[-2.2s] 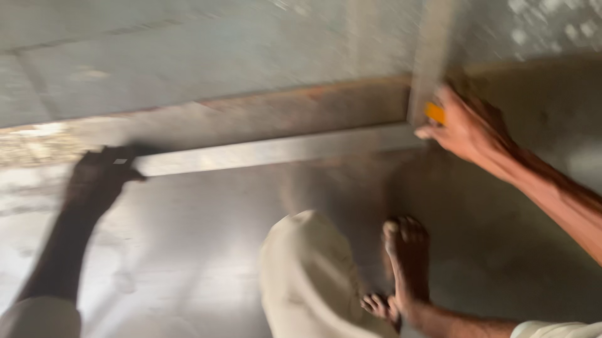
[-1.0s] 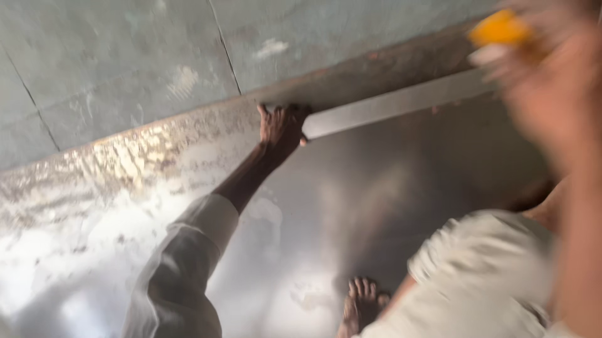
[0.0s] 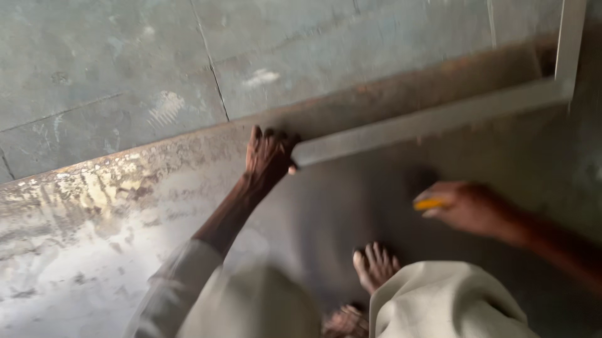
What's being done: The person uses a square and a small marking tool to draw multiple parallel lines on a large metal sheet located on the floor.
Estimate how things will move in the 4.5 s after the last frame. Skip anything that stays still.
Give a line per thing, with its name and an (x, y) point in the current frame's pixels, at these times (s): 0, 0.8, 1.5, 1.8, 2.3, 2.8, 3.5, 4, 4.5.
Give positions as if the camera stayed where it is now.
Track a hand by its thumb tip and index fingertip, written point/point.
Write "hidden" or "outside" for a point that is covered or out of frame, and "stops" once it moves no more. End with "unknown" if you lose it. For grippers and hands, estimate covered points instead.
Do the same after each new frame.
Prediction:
steel L-shaped square: (442, 117) (459, 114) (460, 128) (459, 131) (454, 129) stops
small yellow marking tool: (430, 204) (365, 154) (368, 171) (364, 171) (340, 219) (381, 176) (368, 171) (380, 162) (369, 205)
left hand: (296, 172)/(298, 141) (295, 162)/(296, 135) (302, 163)/(307, 144) (297, 165)/(303, 147) (296, 161)/(301, 142) (295, 166)/(296, 144) (293, 166)/(297, 142) (293, 167)/(296, 142) (296, 156)/(298, 138)
right hand: (434, 215)/(420, 198) (365, 162)/(356, 147) (365, 177)/(365, 166) (363, 179)/(362, 167) (347, 222)/(345, 212) (380, 184)/(381, 173) (365, 177)/(364, 166) (376, 168)/(377, 158) (375, 191)/(376, 182)

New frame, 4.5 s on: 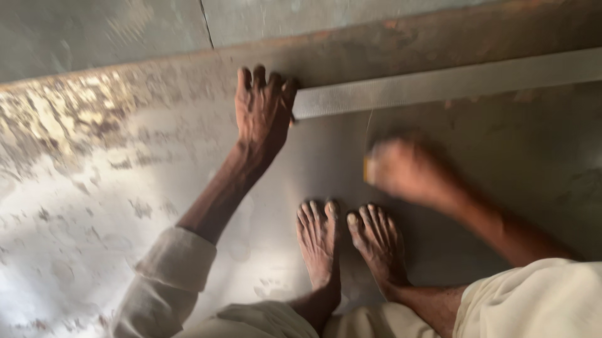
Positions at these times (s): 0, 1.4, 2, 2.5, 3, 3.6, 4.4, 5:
steel L-shaped square: (482, 79) (483, 79) (481, 77) (492, 87) (481, 86) (498, 81) (485, 80) (386, 80)
small yellow marking tool: (368, 170) (389, 123) (377, 122) (366, 199) (376, 125) (380, 124) (388, 133) (435, 53)
left hand: (286, 108)/(289, 85) (286, 121)/(290, 91) (285, 120)/(289, 90) (288, 115)/(290, 89) (284, 116)/(289, 93) (285, 119)/(290, 92) (282, 119)/(286, 90) (224, 120)/(219, 86)
right hand: (376, 154)/(379, 144) (387, 132)/(386, 118) (373, 130)/(374, 115) (365, 180)/(368, 166) (374, 134)/(373, 119) (378, 136)/(377, 121) (382, 144)/(381, 130) (419, 82)/(441, 43)

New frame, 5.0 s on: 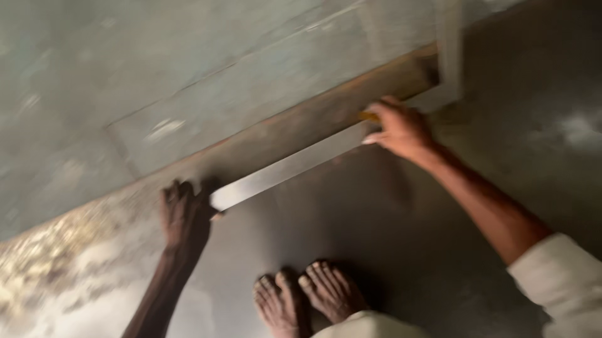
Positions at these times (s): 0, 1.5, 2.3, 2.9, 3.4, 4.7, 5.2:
steel L-shaped square: (339, 145) (292, 161) (291, 161) (295, 160) (295, 159) (295, 159) (291, 155)
small yellow marking tool: (371, 115) (406, 103) (408, 105) (411, 110) (410, 110) (364, 160) (356, 179)
left hand: (216, 208)/(208, 182) (242, 190)/(227, 175) (240, 188)/(230, 172) (240, 184)/(237, 167) (239, 182)/(237, 165) (242, 181)/(240, 163) (244, 179)/(240, 165)
right hand: (366, 139)/(372, 107) (394, 124)/(406, 115) (400, 128)/(414, 118) (398, 130)/(411, 113) (398, 127)/(411, 115) (359, 167)/(357, 156) (361, 184)/(361, 175)

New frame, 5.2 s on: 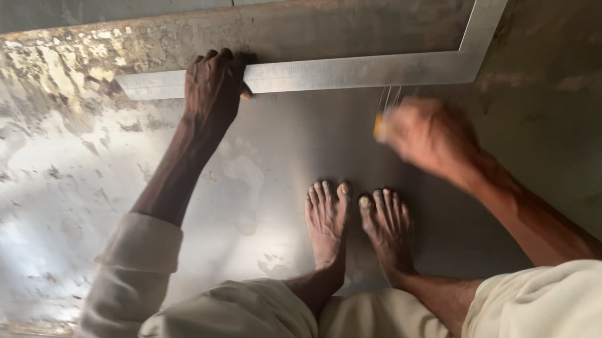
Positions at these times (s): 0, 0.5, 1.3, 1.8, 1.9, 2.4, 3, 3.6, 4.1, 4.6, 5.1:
small yellow marking tool: (380, 128) (400, 104) (397, 102) (390, 132) (403, 121) (401, 117) (401, 118) (403, 116) (389, 100) (372, 167) (388, 99)
right hand: (383, 135)/(387, 124) (393, 111)/(395, 96) (389, 110)/(390, 95) (390, 144)/(386, 131) (397, 129)/(396, 117) (394, 125)/(392, 112) (394, 125)/(392, 112) (394, 122)/(393, 110) (383, 110)/(386, 95) (368, 161)/(372, 151) (382, 107)/(386, 94)

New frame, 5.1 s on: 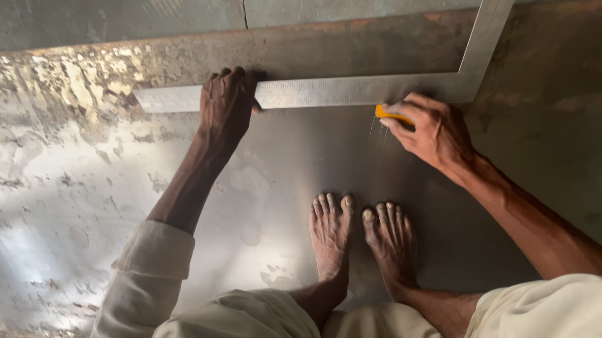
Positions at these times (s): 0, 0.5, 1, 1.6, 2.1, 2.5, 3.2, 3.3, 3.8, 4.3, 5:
small yellow marking tool: (392, 115) (376, 188) (393, 114) (393, 112) (377, 140) (389, 113) (391, 111) (390, 112) (405, 111) (376, 116) (380, 120)
right hand: (386, 123)/(390, 110) (372, 178)/(375, 164) (387, 121)/(391, 109) (389, 122)/(389, 104) (381, 149)/(381, 138) (388, 121)/(388, 108) (388, 120)/(388, 106) (388, 120)/(389, 107) (403, 116)/(407, 100) (372, 124)/(374, 112) (381, 134)/(383, 118)

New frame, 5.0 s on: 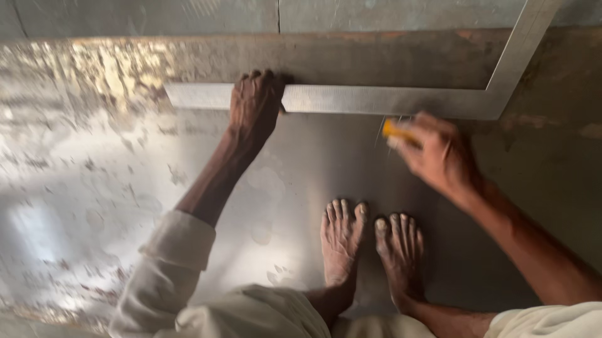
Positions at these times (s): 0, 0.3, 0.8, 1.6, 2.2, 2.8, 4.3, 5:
steel L-shaped square: (344, 100) (343, 98) (346, 89) (272, 87) (304, 89) (313, 91) (310, 107) (419, 85)
small yellow marking tool: (398, 131) (399, 124) (486, 117) (438, 77) (447, 64) (427, 69) (440, 95) (591, 254)
left hand: (278, 99)/(285, 80) (278, 96)/(285, 77) (276, 87)/(283, 74) (216, 95)/(207, 64) (230, 97)/(226, 65) (190, 107)/(193, 69) (147, 105)/(148, 86) (254, 99)/(260, 78)
right hand: (398, 145)/(400, 130) (394, 132)/(397, 119) (464, 138)/(479, 110) (429, 95)/(447, 84) (438, 83)/(456, 75) (422, 94)/(442, 76) (441, 114)/(452, 98) (515, 250)/(511, 231)

